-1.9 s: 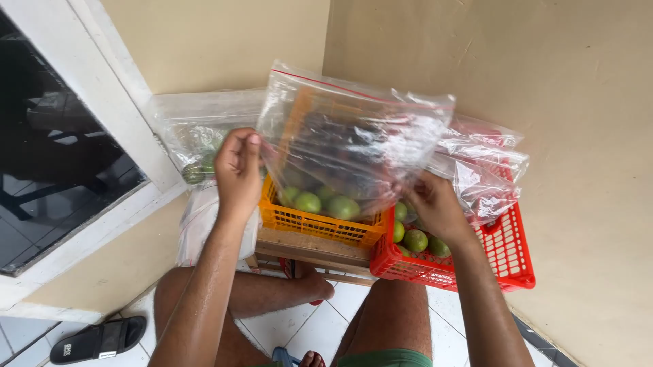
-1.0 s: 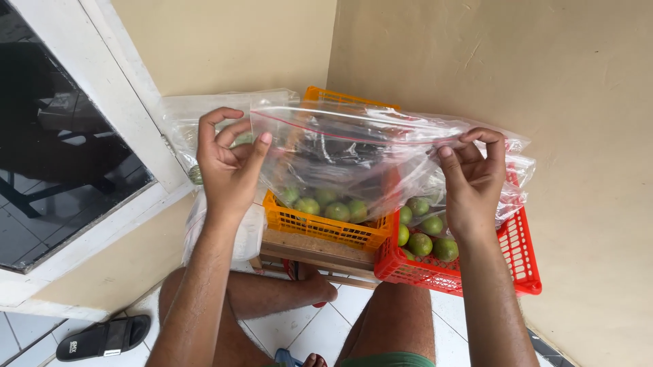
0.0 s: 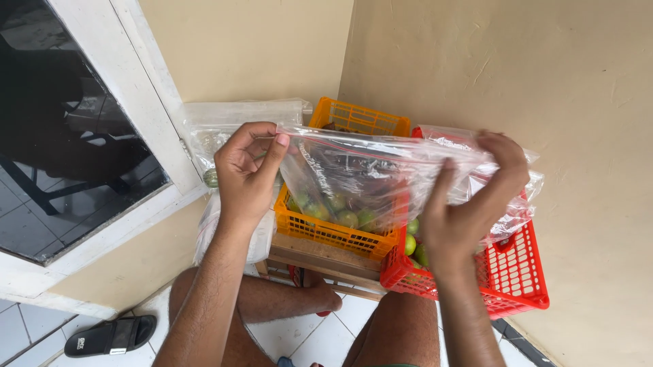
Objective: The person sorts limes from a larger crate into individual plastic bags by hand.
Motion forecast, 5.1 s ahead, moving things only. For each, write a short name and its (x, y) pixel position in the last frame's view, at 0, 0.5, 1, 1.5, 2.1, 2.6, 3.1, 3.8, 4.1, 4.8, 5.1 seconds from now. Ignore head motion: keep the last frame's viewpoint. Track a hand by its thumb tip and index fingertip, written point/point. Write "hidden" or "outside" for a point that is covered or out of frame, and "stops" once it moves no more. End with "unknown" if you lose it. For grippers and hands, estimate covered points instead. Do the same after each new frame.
clear zip bag of limes: (367, 178) (404, 189) (403, 192) (406, 194) (413, 203) (346, 197) (364, 197) (372, 200) (376, 200) (385, 200) (382, 199)
left hand: (284, 137)/(282, 136) (291, 144)/(291, 144) (291, 147)/(290, 146) (287, 148)/(287, 148) (299, 152)/(299, 152) (313, 153)/(313, 153) (321, 150)/(324, 155) (354, 153)/(359, 163) (357, 155)/(354, 163) (372, 151)/(376, 164) (373, 154)/(366, 160)
right hand: (458, 157)/(480, 140) (303, 144)/(302, 137) (304, 142)/(300, 141) (302, 148)/(299, 145) (316, 153)/(312, 153) (326, 159)/(330, 147) (353, 159)/(358, 153) (373, 163)/(374, 160) (394, 160)/(390, 161) (422, 165)/(420, 167) (438, 167)/(436, 174)

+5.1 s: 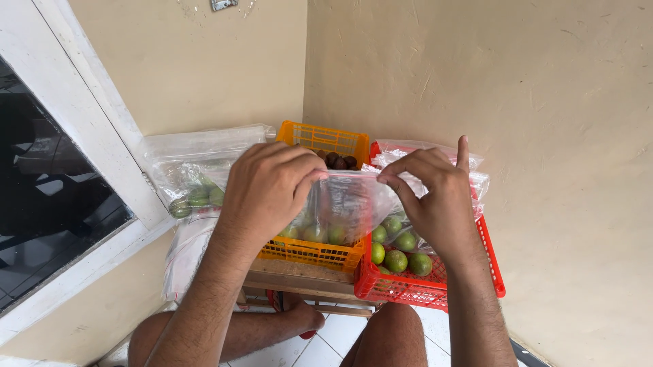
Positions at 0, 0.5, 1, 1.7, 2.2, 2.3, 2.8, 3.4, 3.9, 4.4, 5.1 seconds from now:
clear zip bag of limes: (337, 209) (333, 208) (327, 201) (317, 208) (307, 207) (299, 211) (301, 213) (327, 204) (315, 215) (306, 202) (317, 199)
left hand: (323, 168)/(318, 174) (314, 168)/(318, 170) (250, 167)/(257, 166) (246, 166)/(252, 161) (252, 163)/(256, 162) (257, 166)/(263, 169) (244, 171)/(248, 173) (237, 161)/(245, 164) (252, 163)/(257, 169) (217, 166)/(220, 165) (241, 190)/(211, 151)
right hand: (383, 175)/(382, 182) (393, 180)/(398, 173) (419, 176)/(420, 175) (364, 179)/(365, 178) (310, 184)/(320, 157) (274, 184)/(274, 162) (263, 174)/(268, 176) (424, 191)/(428, 185) (277, 179)/(277, 158) (346, 173)/(352, 170) (380, 185)/(382, 179)

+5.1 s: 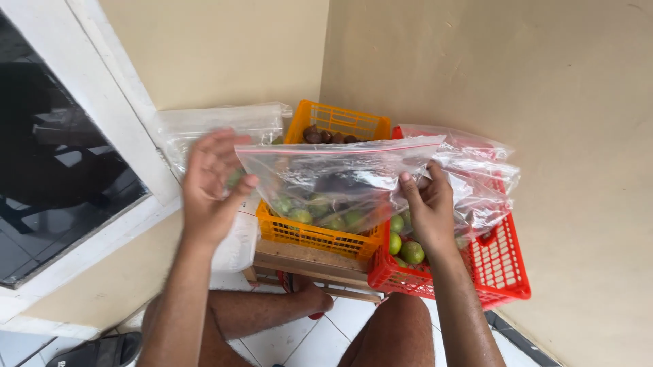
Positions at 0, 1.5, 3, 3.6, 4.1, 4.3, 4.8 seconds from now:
clear zip bag of limes: (337, 186) (328, 199) (320, 210) (316, 208) (324, 208) (327, 209) (332, 210)
left hand: (260, 174)/(229, 130) (258, 171)/(248, 145) (262, 201)/(266, 194) (253, 178)/(257, 175) (331, 202)/(332, 202) (329, 202)/(330, 204) (354, 221)/(337, 200)
right hand: (405, 174)/(408, 167) (416, 187)/(410, 183) (381, 213)/(382, 206) (386, 207)/(379, 203) (386, 205)/(380, 202) (405, 213)/(405, 201) (435, 260)/(427, 246)

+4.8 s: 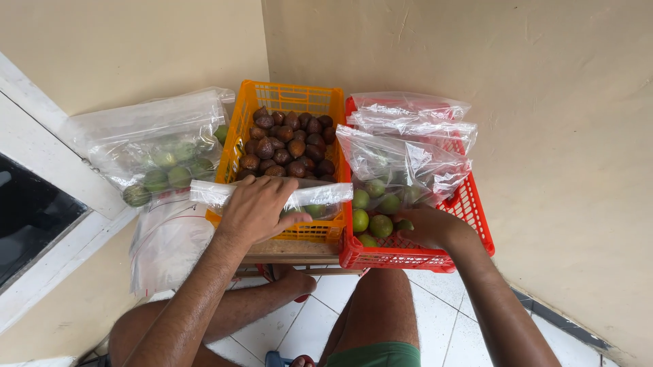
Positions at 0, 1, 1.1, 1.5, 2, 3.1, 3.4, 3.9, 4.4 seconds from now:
clear zip bag of limes: (286, 201) (285, 197) (286, 196) (287, 196) (285, 195) (273, 180) (261, 165) (235, 156) (204, 146)
yellow-green lime: hidden hidden hidden hidden (395, 223) (404, 229) (405, 230) (390, 209) (292, 206)
green lime: hidden hidden hidden hidden hidden hidden hidden (405, 210) (371, 208)
left hand: (311, 209)/(291, 188) (300, 195)/(286, 187) (300, 194)/(285, 187) (300, 193)/(285, 186) (298, 194)/(284, 187) (280, 163)/(263, 162) (267, 133)/(249, 135) (252, 118)/(235, 121) (222, 103)/(198, 109)
right hand: (401, 233)/(393, 219) (377, 236)/(367, 213) (362, 245)/(352, 219) (353, 247)/(351, 209) (401, 238)/(379, 211) (408, 252)/(393, 210) (409, 245)/(398, 218) (390, 225)/(385, 197) (290, 216)/(296, 191)

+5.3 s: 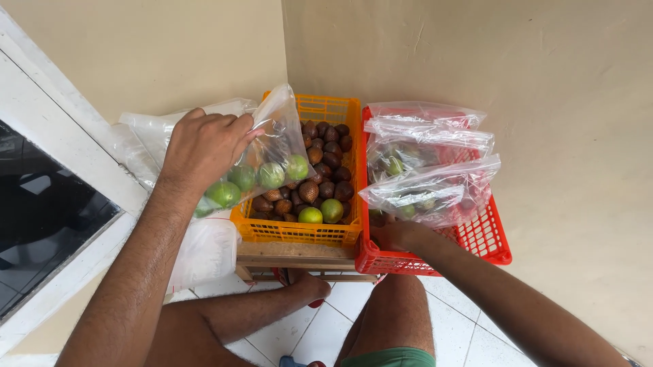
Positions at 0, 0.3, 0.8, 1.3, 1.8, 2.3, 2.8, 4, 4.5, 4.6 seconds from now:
clear zip bag of limes: (245, 163) (237, 169) (219, 150) (237, 156) (248, 163) (278, 170) (457, 191) (415, 231) stops
crinkled clear bag of limes: (431, 194) (423, 181) (423, 181) (413, 188) (419, 185) (415, 181) hidden (405, 173) stops
green lime: hidden (384, 224) (276, 205) (269, 212) stops
green lime: hidden (394, 238) (342, 220) (293, 204) stops
left hand: (256, 131)/(238, 135) (254, 136)/(236, 140) (230, 116)/(207, 125) (248, 115)/(216, 133) (258, 122)/(237, 129) (293, 140)/(275, 141) (492, 158)/(479, 143) (346, 207)/(340, 174) (237, 275)/(223, 228) (222, 263)/(212, 245)
right hand: (378, 253)/(364, 231) (378, 241)/(376, 229) (266, 219)/(282, 199) (421, 178)/(416, 151) (420, 171)/(421, 183) (420, 150)/(417, 152) (530, 141)/(525, 123) (464, 216)/(465, 210) (488, 219)/(484, 210) (462, 214)/(457, 210)

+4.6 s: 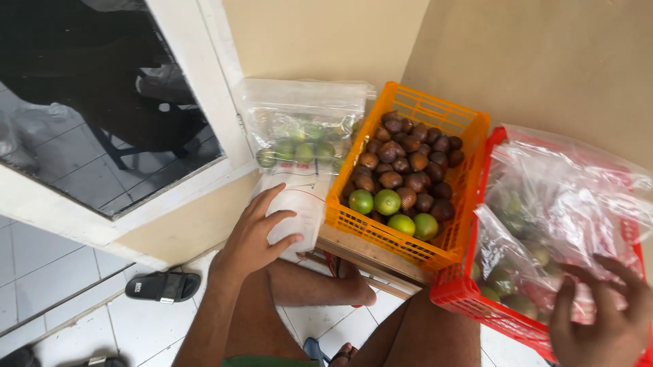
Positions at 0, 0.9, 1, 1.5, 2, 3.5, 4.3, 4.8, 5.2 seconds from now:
empty clear zip bag: (294, 212) (270, 221) (275, 217) (292, 223) (433, 259) (388, 200) (408, 195) (399, 233) (410, 202)
left hand: (300, 237)/(294, 218) (268, 248)/(262, 213) (266, 237)/(250, 205) (267, 244)/(254, 195) (290, 224)/(265, 201) (347, 162)/(340, 145) (380, 223)/(388, 226) (345, 213)/(358, 211) (422, 253)/(428, 246)
right hand: (578, 271)/(573, 264) (274, 230)/(286, 227) (281, 219)/(290, 225) (324, 235)/(321, 231) (546, 218)/(566, 220) (393, 271)/(378, 256) (406, 254)/(415, 241) (463, 249)/(465, 245) (434, 256)/(454, 228)

